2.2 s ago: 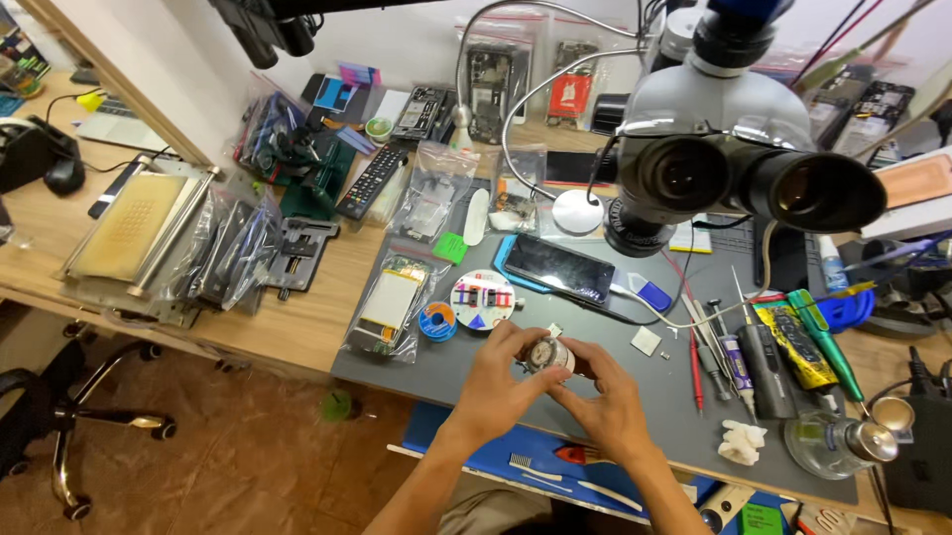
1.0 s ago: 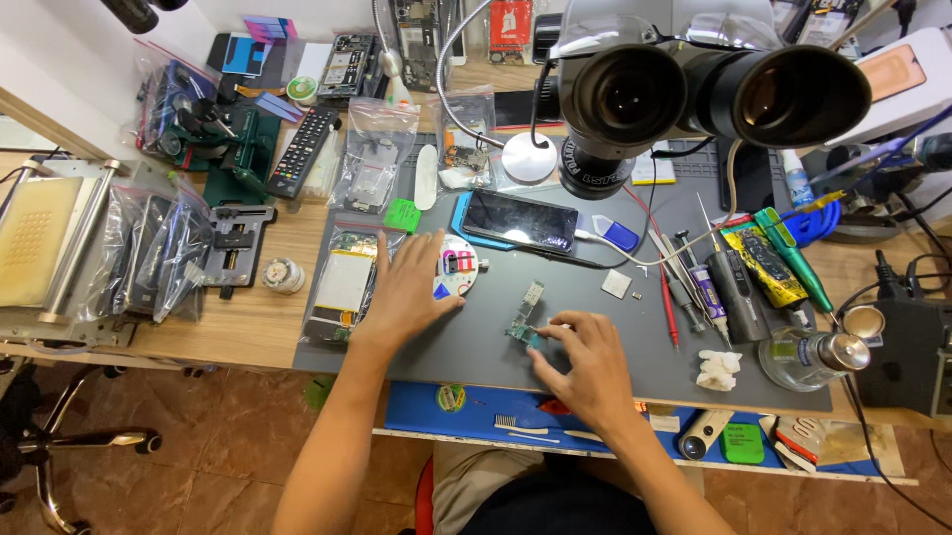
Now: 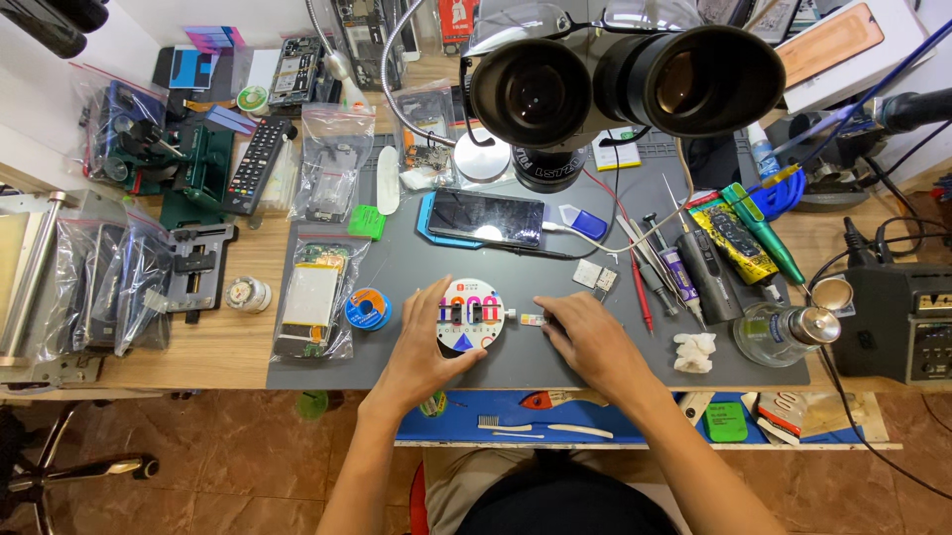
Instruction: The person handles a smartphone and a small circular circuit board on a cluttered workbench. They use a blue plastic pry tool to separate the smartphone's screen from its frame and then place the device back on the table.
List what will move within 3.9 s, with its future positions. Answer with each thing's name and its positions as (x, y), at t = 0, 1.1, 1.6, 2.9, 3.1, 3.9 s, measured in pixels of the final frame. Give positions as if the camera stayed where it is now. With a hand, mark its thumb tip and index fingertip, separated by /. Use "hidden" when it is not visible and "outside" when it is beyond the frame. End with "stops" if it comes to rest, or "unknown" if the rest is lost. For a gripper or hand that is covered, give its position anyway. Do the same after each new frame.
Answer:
round white circuit board holder: (469, 315) (468, 315) (502, 302) (518, 305) stops
small green circuit board: (602, 287) (595, 313) (599, 307) (524, 308) stops
small white label sticker: (531, 318) (510, 218) stops
left hand: (480, 358)/(449, 281) (485, 353)/(449, 284) (521, 338)/(488, 268) (488, 342)/(475, 311) (532, 353)/(511, 274) (532, 344)/(515, 265)
right hand: (548, 326)/(537, 302) (568, 244)/(566, 232) (601, 334)/(612, 317) (539, 340)/(538, 312) (573, 321)/(566, 305) (568, 304)/(564, 296)

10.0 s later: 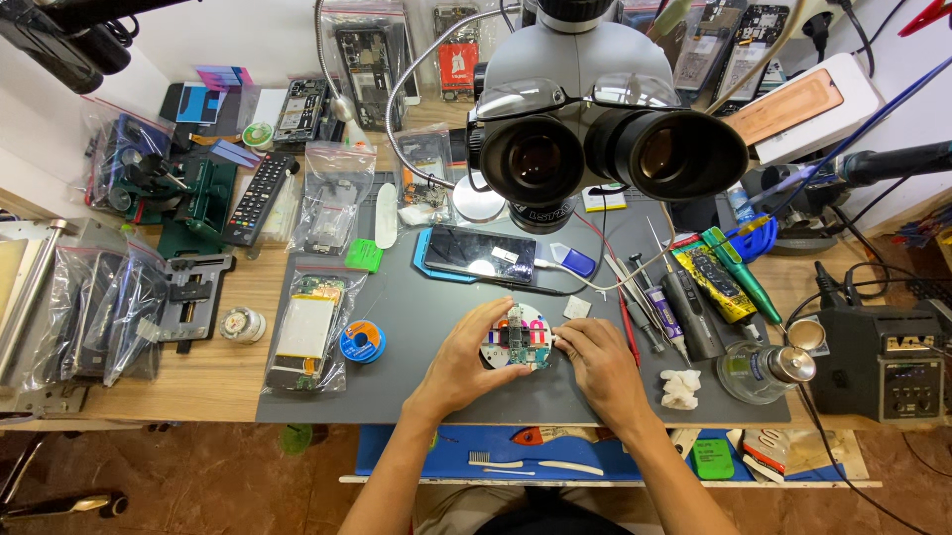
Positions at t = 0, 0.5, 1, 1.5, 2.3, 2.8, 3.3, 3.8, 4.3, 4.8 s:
left hand: (528, 373)/(514, 303) (528, 374)/(516, 303) (521, 375)/(508, 296) (519, 370)/(506, 295) (520, 370)/(514, 322) (522, 369)/(515, 322) (519, 372)/(514, 324) (525, 369)/(518, 304) stops

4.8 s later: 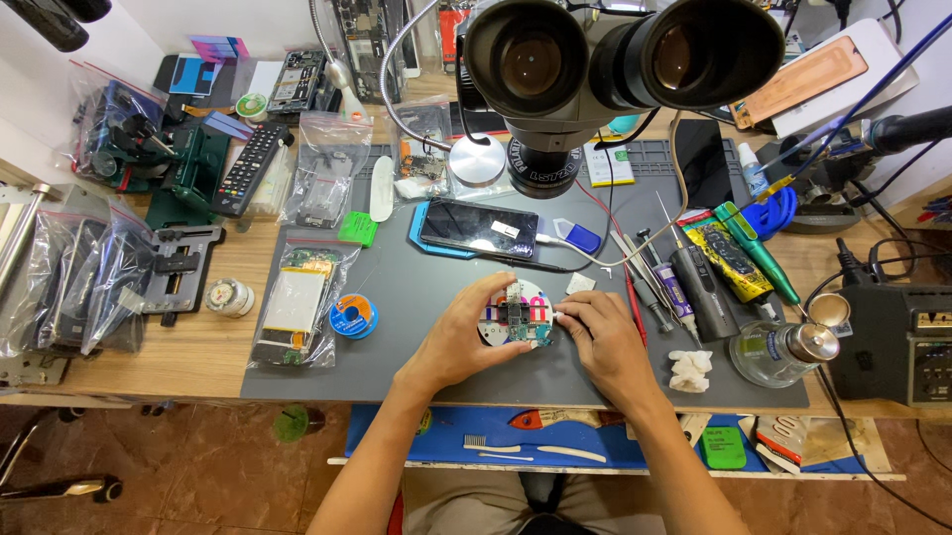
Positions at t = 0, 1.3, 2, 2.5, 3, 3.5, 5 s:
round white circuit board holder: (516, 317) (518, 316) (518, 319) (523, 312) (519, 315) (521, 318) (316, 269)
small green circuit board: (521, 320) (525, 322) (522, 324) (528, 318) (526, 321) (522, 323) (320, 268)
left hand: (526, 349)/(514, 276) (530, 349)/(530, 302) (530, 356)/(525, 290) (538, 347)/(530, 275) (534, 351)/(523, 282) (538, 363)/(514, 274) (352, 287)/(272, 234)
right hand: (560, 316)/(556, 311) (561, 318)/(561, 314) (562, 323)/(558, 310) (567, 316)/(565, 306) (562, 318)/(560, 314) (561, 323)/(558, 310) (434, 357)/(429, 322)

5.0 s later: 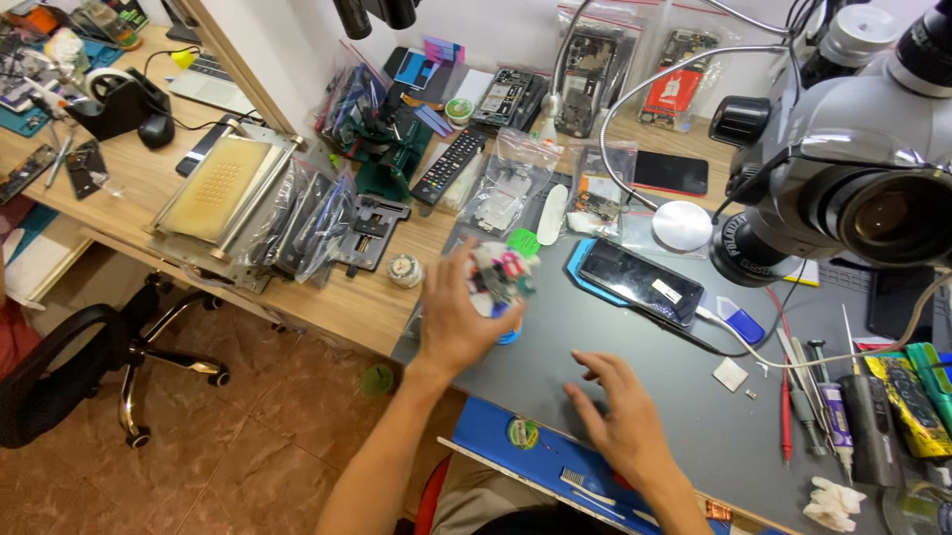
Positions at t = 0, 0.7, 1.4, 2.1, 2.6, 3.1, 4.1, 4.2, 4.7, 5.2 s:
small round metal-lidded jar: (405, 270) (427, 246) (449, 222) (452, 229) (463, 226) stops
round white circuit board holder: (498, 279) (409, 233) (369, 261) (423, 242) stops
small green circuit board: (501, 279) (414, 234) (375, 260) (425, 245) stops
small white label sticker: (666, 291) (666, 291) (666, 291) (666, 291) hidden hidden (626, 320) (624, 320) (632, 292) (613, 270)
black smartphone: (641, 282) (641, 282) (641, 282) (641, 282) (628, 275) (631, 281) (602, 316) (602, 316) (599, 320) (596, 322)
left hand: (521, 304)/(473, 239) (438, 255)/(385, 207) (400, 277)/(346, 238) (448, 262)/(399, 227) (403, 257)/(371, 234) (600, 335)/(598, 316) (575, 320)/(594, 303) (576, 321)/(592, 304) (579, 326)/(585, 307) (576, 329)/(577, 326)
right hand: (570, 390)/(573, 356) (425, 357)/(435, 298) (440, 245)/(450, 204) (447, 249)/(458, 209) (639, 292)/(656, 266) (637, 320)/(669, 259) (627, 325)/(636, 284) (632, 330)/(639, 287) (631, 302)/(636, 310) (610, 285)/(625, 273)

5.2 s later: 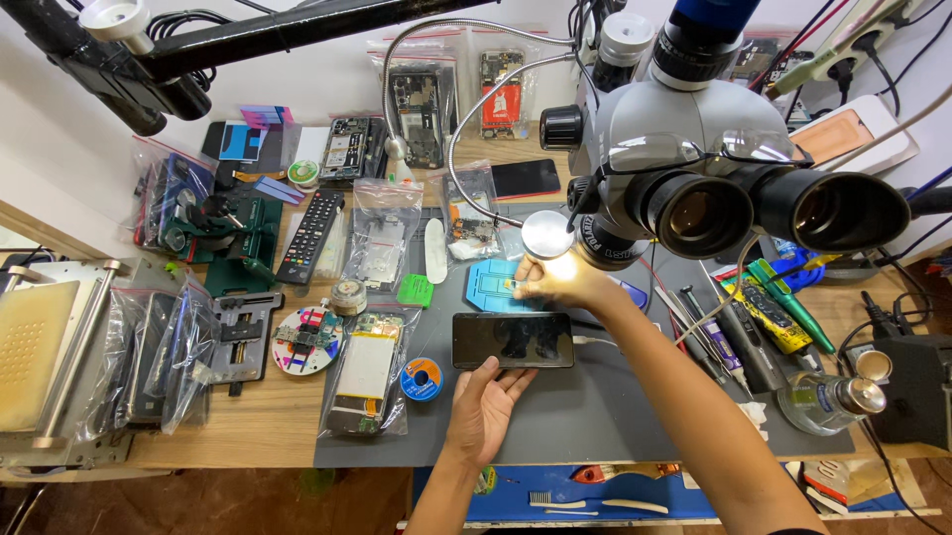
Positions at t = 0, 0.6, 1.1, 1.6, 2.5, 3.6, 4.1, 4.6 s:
black smartphone: (512, 340) (515, 351) (501, 350) (505, 350) (519, 372) (517, 371) (520, 378) (524, 359)
white charging cable: (693, 327) (693, 327) (693, 327) (674, 323) (713, 359) (695, 329) (718, 316) (719, 361)
left hand: (495, 360)/(495, 354) (498, 372)/(501, 366) (477, 363)/(482, 359) (449, 364)/(481, 331) (441, 350)/(487, 342) (444, 348)/(481, 337) (448, 346)/(493, 347) (522, 347)/(498, 317)
right hand: (512, 299)/(521, 282) (543, 296)/(543, 294) (531, 288)/(525, 293) (595, 351)/(590, 330) (590, 383)/(596, 374) (591, 377)/(597, 376) (633, 345)/(628, 312) (587, 389)/(555, 362)

